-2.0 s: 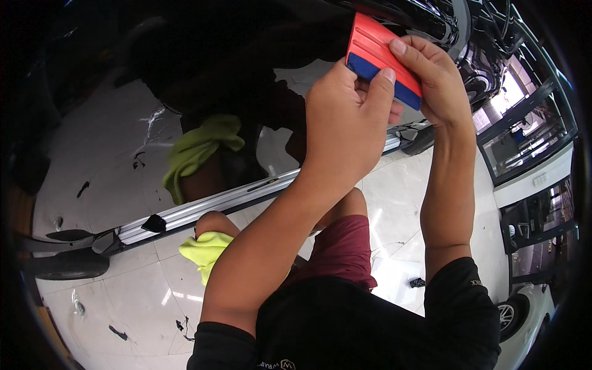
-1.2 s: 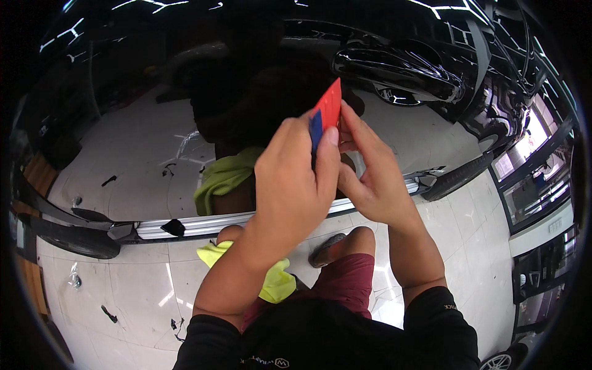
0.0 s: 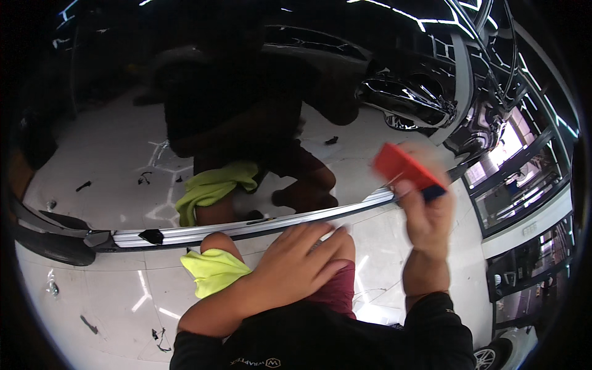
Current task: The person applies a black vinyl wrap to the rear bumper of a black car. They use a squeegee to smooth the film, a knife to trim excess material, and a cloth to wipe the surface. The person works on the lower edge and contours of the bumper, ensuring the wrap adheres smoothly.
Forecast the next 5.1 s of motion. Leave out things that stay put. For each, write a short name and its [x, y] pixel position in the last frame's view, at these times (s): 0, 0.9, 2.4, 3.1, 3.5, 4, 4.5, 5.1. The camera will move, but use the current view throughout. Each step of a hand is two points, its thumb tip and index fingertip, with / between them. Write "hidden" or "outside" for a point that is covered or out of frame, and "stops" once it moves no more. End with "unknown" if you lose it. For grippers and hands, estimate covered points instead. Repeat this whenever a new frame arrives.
red squeegee with blue felt edge: [410, 170] [466, 91] [411, 207] [349, 105] [338, 114] [350, 152] [346, 102] [409, 143]
yellow microfiber cloth: [215, 271] [215, 272] [301, 199] [259, 124] [259, 138] [263, 163] [250, 98] [432, 126]
left hand: [338, 266]/[344, 227] [204, 282]/[212, 272] [382, 191]/[355, 153] [347, 136]/[335, 109] [330, 144]/[324, 119] [321, 184]/[317, 158] [321, 101]/[312, 78] [466, 172]/[470, 137]
right hand: [404, 184]/[396, 161] [435, 100]/[445, 76] [419, 215]/[423, 201] [319, 120]/[359, 84] [301, 162]/[351, 108] [298, 193]/[337, 135] [291, 145]/[330, 73] [452, 181]/[462, 137]

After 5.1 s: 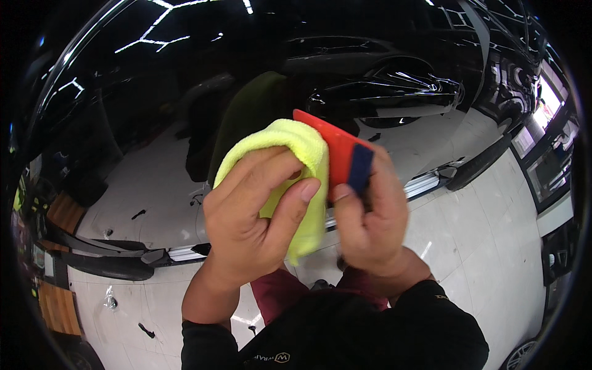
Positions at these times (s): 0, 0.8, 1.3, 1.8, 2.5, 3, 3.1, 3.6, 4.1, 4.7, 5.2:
red squeegee with blue felt edge: [340, 153] [371, 286] stops
yellow microfiber cloth: [282, 157] [277, 297] stops
slim metal utility knife: hidden [308, 222] [318, 233] [330, 245] [460, 193] [409, 96] [401, 102] [366, 89] [337, 91] stops
left hand: [314, 187]/[303, 159] [247, 322]/[243, 321] [267, 330]/[265, 332] [295, 199]/[314, 169] [345, 138]/[348, 131] [325, 105]/[310, 106] [326, 106]/[304, 105] [307, 108]/[292, 110] [295, 113]/[283, 111] [287, 110]/[273, 118] [289, 109]/[277, 118]
right hand: [338, 190]/[338, 148] [348, 263]/[345, 258] [318, 223]/[318, 221] [337, 247]/[331, 243] [453, 193]/[451, 178] [427, 112]/[427, 102] [421, 117]/[421, 103] [387, 94]/[384, 87] [357, 88]/[351, 83] [356, 88]/[352, 84] [364, 89]/[358, 86]

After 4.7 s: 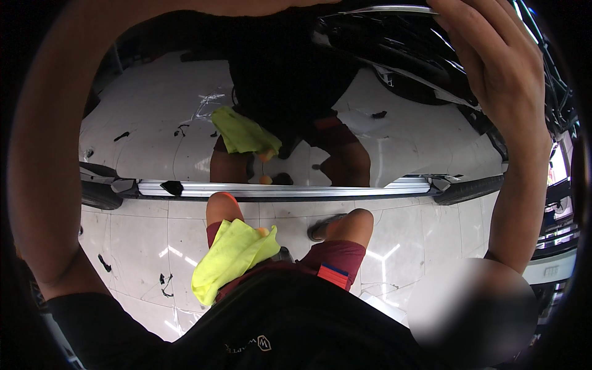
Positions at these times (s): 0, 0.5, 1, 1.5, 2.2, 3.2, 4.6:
slim metal utility knife: [402, 9] [407, 9] [417, 24] [425, 25] [447, 36] [458, 50] [488, 66]
left hand: outside outside outside outside [427, 10]/outside [437, 17]/[416, 5] [431, 11]/[430, 7]
right hand: [442, 16]/[443, 4] [452, 23]/[451, 12] [462, 49]/[456, 30] [472, 50]/[472, 37] [487, 68]/[491, 55] [493, 82]/[497, 72] [502, 99]/[506, 77]

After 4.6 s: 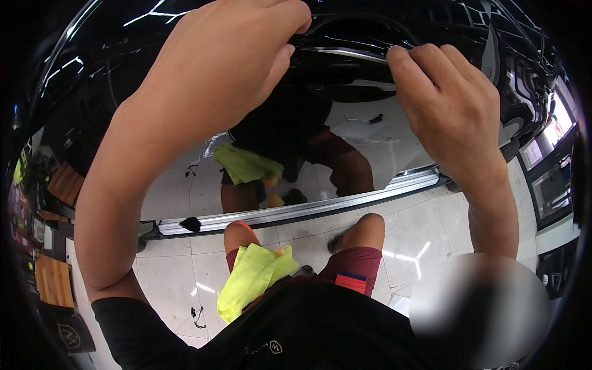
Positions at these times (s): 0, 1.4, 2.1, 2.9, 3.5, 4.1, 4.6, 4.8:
red squeegee with blue felt edge: [351, 283] [351, 283] [351, 283] [351, 283] [346, 284] [341, 284] [419, 126] [342, 59]
slim metal utility knife: [359, 55] [461, 22] [471, 141] [312, 235] [253, 260] [296, 254] [291, 247] [291, 243]
left hand: [284, 44]/[285, 40] [280, 52]/[277, 49] [216, 25]/[210, 23] [158, 221]/[155, 227] [249, 261]/[255, 261] [293, 261]/[295, 261] [287, 251]/[290, 249] [286, 248]/[289, 247]
right hand: [409, 73]/[392, 51] [491, 64]/[474, 29] [472, 163]/[474, 146] [391, 244]/[380, 247] [252, 271]/[250, 246] [334, 291]/[341, 273] [338, 121]/[308, 94] [291, 43]/[251, 40]

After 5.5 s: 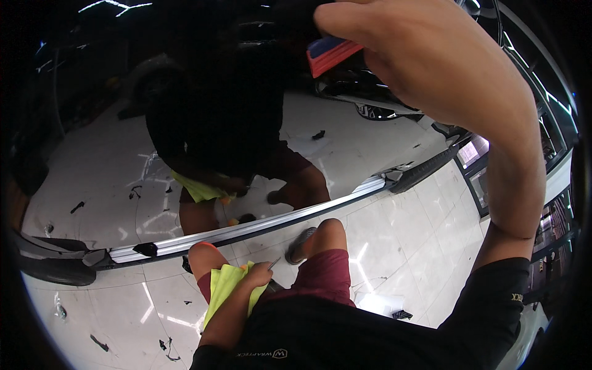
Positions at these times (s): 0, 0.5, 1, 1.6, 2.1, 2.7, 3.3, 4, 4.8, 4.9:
red squeegee with blue felt edge: [333, 55] [373, 50] [356, 253] [338, 290] stops
yellow microfiber cloth: [226, 287] [226, 287] [226, 287] [234, 299] [238, 90] [251, 123] [237, 107] [219, 166] [231, 251] [230, 282]
slim metal utility knife: [273, 265] [272, 260] [268, 271] [300, 258] [289, 259] [286, 258] [275, 252] [286, 256] [330, 252] [332, 254]
left hand: [269, 271]/[270, 268] [271, 271]/[272, 266] [280, 278]/[278, 274] [303, 289]/[292, 282] [416, 147]/[427, 118] [396, 119]/[425, 95] [371, 124]/[410, 108] [343, 148]/[361, 119] [236, 265]/[244, 245] [214, 276]/[221, 263]
right hand: [376, 48]/[367, 37] [414, 49]/[409, 42] [382, 252]/[366, 240] [332, 270]/[326, 264] [317, 261]/[312, 257] [315, 260]/[310, 257] [301, 256]/[295, 252] [315, 259]/[309, 257] [343, 265]/[338, 253] [343, 268]/[340, 253]

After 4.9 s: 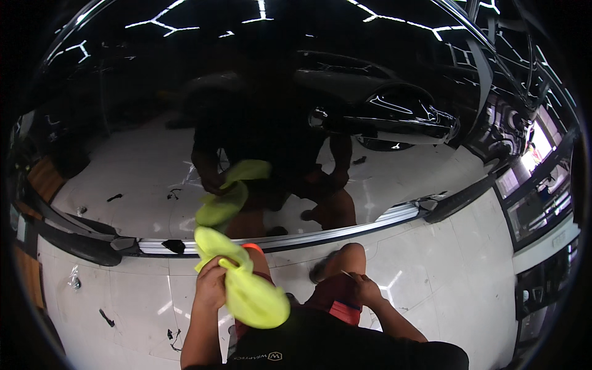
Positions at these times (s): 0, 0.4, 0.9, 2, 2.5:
red squeegee with blue felt edge: [345, 313] [345, 313] [335, 303] [356, 91] [331, 87]
yellow microfiber cloth: [244, 282] [237, 284] [224, 263] [234, 264] [251, 211]
left hand: [223, 266]/[231, 257] [231, 284]/[229, 281] [220, 247]/[221, 245] [243, 261]/[245, 262] [358, 197]/[365, 169]
right hand: [352, 289]/[352, 274] [351, 288]/[352, 274] [324, 307]/[325, 291] [306, 100]/[299, 91] [310, 91]/[309, 81]

